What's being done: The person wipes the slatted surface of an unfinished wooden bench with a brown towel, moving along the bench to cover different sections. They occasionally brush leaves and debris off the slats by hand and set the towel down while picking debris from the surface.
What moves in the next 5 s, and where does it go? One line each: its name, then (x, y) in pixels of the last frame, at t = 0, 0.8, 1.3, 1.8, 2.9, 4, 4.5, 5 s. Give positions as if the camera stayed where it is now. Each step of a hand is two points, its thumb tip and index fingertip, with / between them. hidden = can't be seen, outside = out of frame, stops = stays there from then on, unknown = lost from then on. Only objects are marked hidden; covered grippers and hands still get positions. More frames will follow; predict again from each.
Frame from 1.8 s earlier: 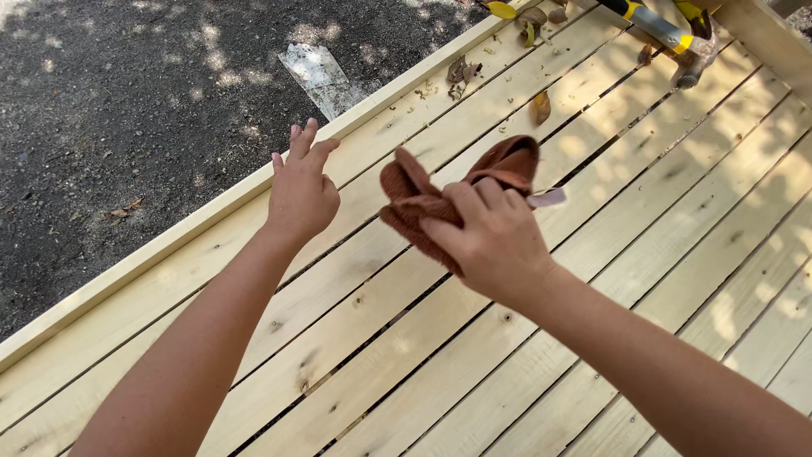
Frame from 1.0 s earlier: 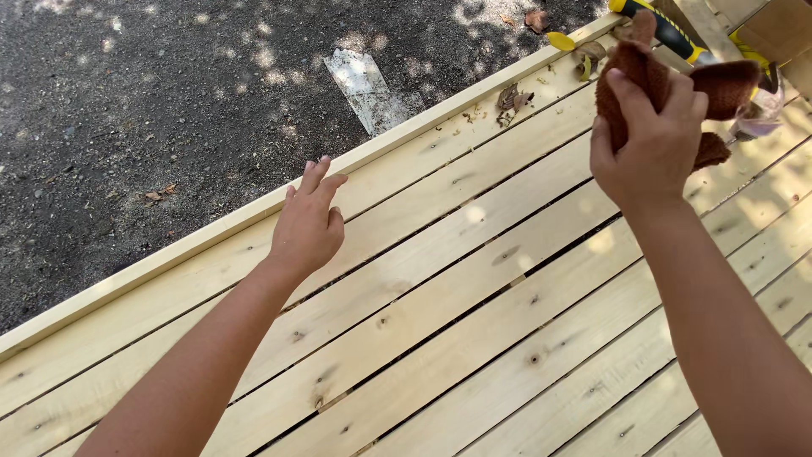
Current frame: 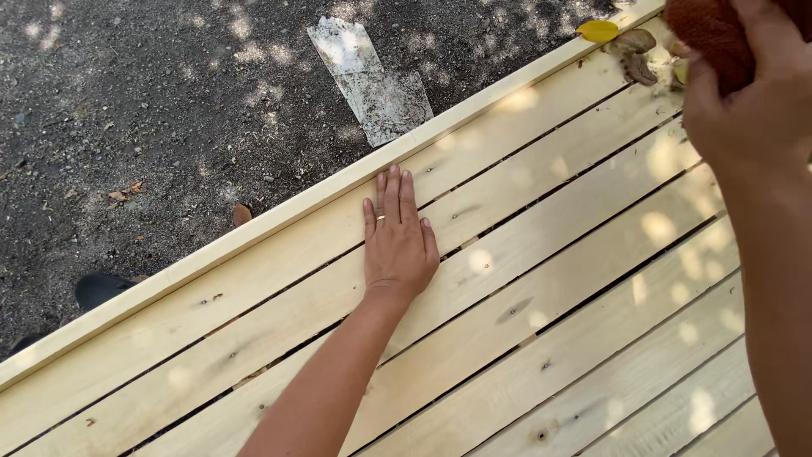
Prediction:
brown towel: (723, 38) (678, 64) (550, 166) (538, 174) (579, 141) (620, 129) outside outside
left hand: (424, 219)/(405, 169) (425, 237)/(420, 188) (412, 249)/(408, 203) (436, 245)/(428, 195) (494, 184)/(504, 149) (524, 191)/(540, 150) (527, 202)/(546, 154) (535, 173)/(564, 137)
right hand: (682, 96)/(700, 41) (623, 121)/(628, 79) (520, 201)/(522, 163) (505, 214)/(511, 172) (559, 176)/(560, 138) (598, 151)/(600, 114) outside (793, 121)/outside

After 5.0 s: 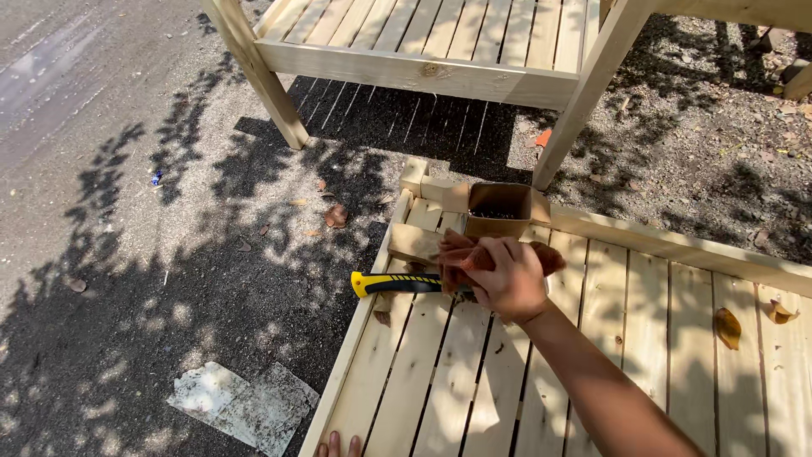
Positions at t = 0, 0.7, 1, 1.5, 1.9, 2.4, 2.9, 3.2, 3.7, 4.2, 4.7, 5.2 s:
brown towel: (488, 260) (440, 406) (547, 288) outside (702, 206) (671, 340) outside (786, 282) outside outside outside outside
left hand: (371, 425)/(369, 383) (365, 452)/(360, 412) (386, 358)/(384, 337) (412, 317)/(413, 287) (448, 313)/(449, 286) (481, 341)/(493, 315) (559, 350)/(587, 328) (637, 366)/(647, 332) (743, 386)/(758, 349) (793, 355)/(791, 324) (774, 378)/(777, 351) (688, 335)/(693, 311)
right hand: (481, 287)/(466, 269) (453, 422)/(433, 403) (524, 298)/(517, 271) outside (687, 255)/(697, 225) (673, 350)/(647, 317) outside (727, 324)/(716, 295) outside outside outside outside

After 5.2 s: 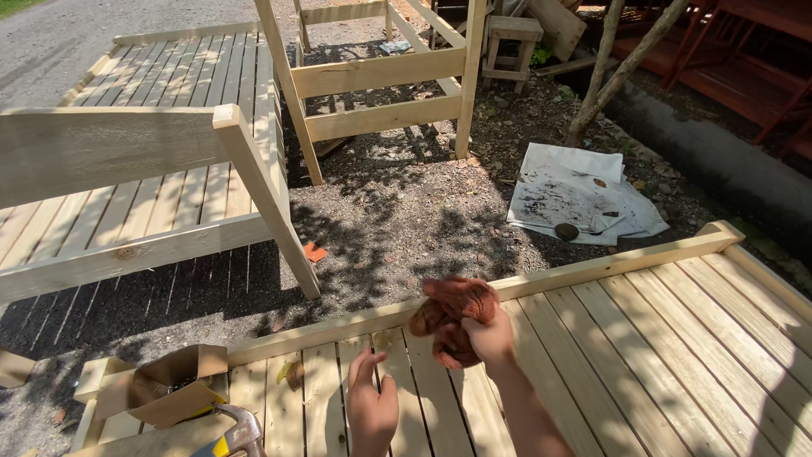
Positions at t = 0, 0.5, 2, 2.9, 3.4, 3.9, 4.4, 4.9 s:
brown towel: (454, 317) (599, 294) (534, 309) (658, 355) (463, 325) (344, 382) (498, 347) (312, 337)
left hand: (386, 376)/(381, 355) (435, 360)/(432, 338) (369, 369)/(365, 348) (403, 368)/(401, 348) (354, 357)/(347, 333) (301, 406)/(294, 380) (297, 402)/(289, 379) (263, 394)/(256, 372)
right hand: (469, 317)/(475, 293) (578, 311)/(599, 290) (530, 325)/(533, 305) (625, 348)/(647, 339) (479, 341)/(478, 320) (368, 385)/(366, 357) (485, 339)/(491, 320) (345, 342)/(337, 320)

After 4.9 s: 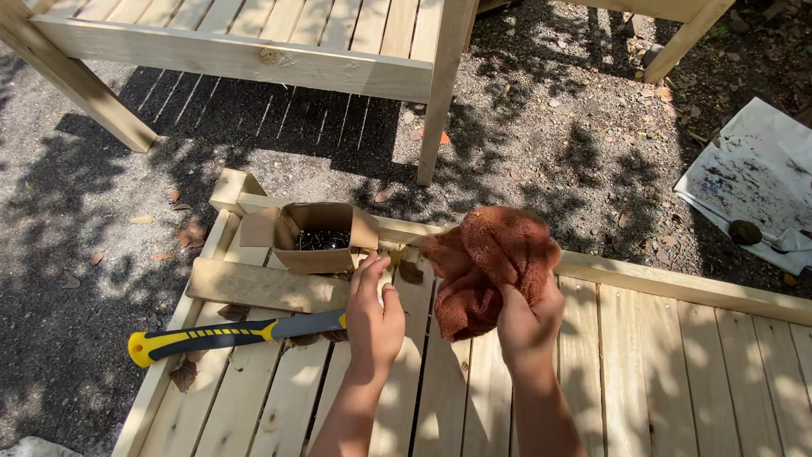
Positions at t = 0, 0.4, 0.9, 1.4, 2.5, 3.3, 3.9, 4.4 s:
brown towel: (491, 267) (683, 347) (477, 270) (517, 381) stops
yellow and black claw hammer: (270, 330) (270, 330) (270, 330) (270, 330) (270, 330) (269, 323) (705, 310) (811, 300)
open cardboard box of nails: (317, 237) (317, 237) (317, 237) (317, 237) (629, 298) (629, 309) stops
left hand: (387, 287)/(386, 260) (410, 288)/(409, 267) (367, 270)/(372, 247) (319, 271)/(289, 246) (372, 296)/(378, 277) (321, 267)/(320, 251) (470, 321)/(468, 289) (501, 380)/(512, 348)
right hand: (512, 281)/(513, 252) (658, 319)/(677, 310) (529, 282)/(527, 246) (456, 314)/(471, 283) (637, 325)/(656, 292) (297, 338)/(301, 304) (733, 291)/(729, 290) (757, 323)/(778, 308)

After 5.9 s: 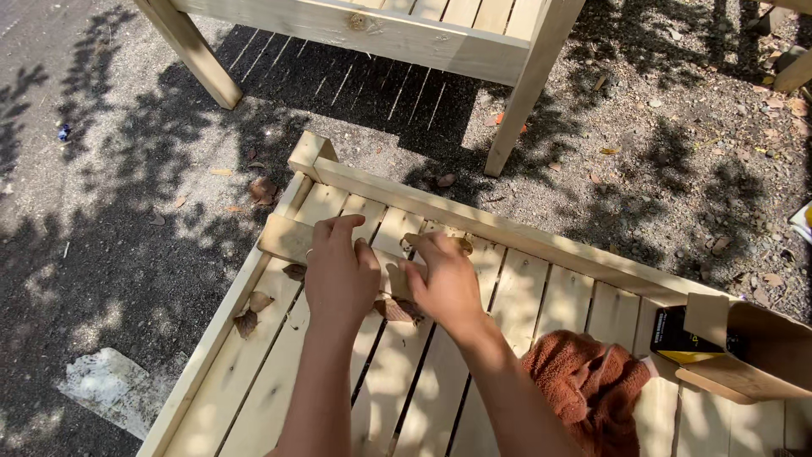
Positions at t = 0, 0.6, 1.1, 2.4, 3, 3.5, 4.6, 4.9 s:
short wooden block: (343, 256) (580, 211) (635, 288) (627, 287) stops
bunch of dry leaves: (452, 253) (452, 253) (452, 253) (455, 258) (450, 248) (450, 248) (393, 275) (384, 282)
left hand: (366, 246)/(367, 224) (399, 233)/(401, 211) (443, 259)/(449, 241) (450, 261)/(456, 248) (377, 269)/(368, 244) (368, 297)/(334, 268) (320, 313)/(299, 279) (292, 307)/(276, 283)
right hand: (416, 265)/(420, 230) (547, 265)/(607, 228) (602, 327)/(658, 313) (446, 378)/(504, 347) (450, 289)/(484, 251) (469, 265)/(508, 236) (395, 250)/(401, 223) (395, 266)/(394, 245)

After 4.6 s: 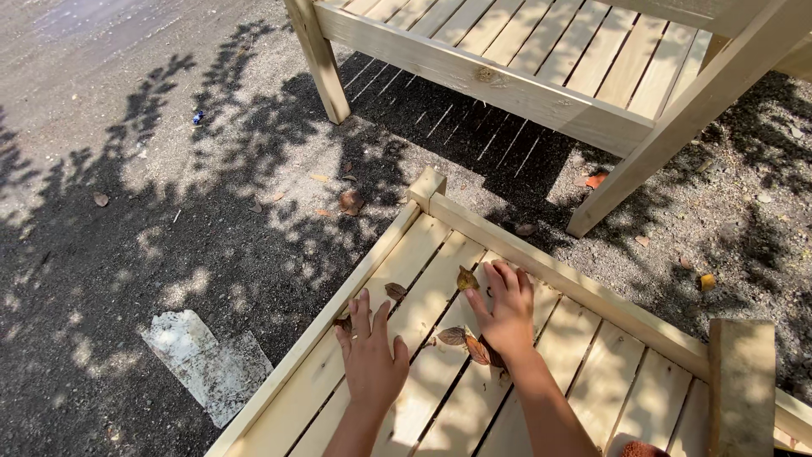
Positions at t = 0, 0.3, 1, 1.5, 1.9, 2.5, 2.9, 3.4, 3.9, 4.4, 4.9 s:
bunch of dry leaves: (476, 324) (468, 329) (437, 309) (467, 328) (459, 307) (403, 282) (347, 221) hidden hidden hidden hidden
left hand: (398, 341)/(385, 304) (373, 328)/(363, 302) (340, 286)/(351, 272) (340, 282)/(349, 268) (359, 285)/(371, 271) (353, 285)/(360, 269) (328, 276)/(316, 261) (343, 276)/(338, 263) (353, 278)/(349, 266) stops
right hand: (479, 298)/(490, 273) (479, 316)/(482, 294) (413, 306)/(416, 285) (382, 310)/(386, 297) (446, 327)/(481, 271) (389, 282)/(403, 284) (375, 284)/(380, 265) (418, 294)/(430, 255) (411, 243)/(407, 232) (393, 365)/(378, 324) (403, 265)/(426, 228)

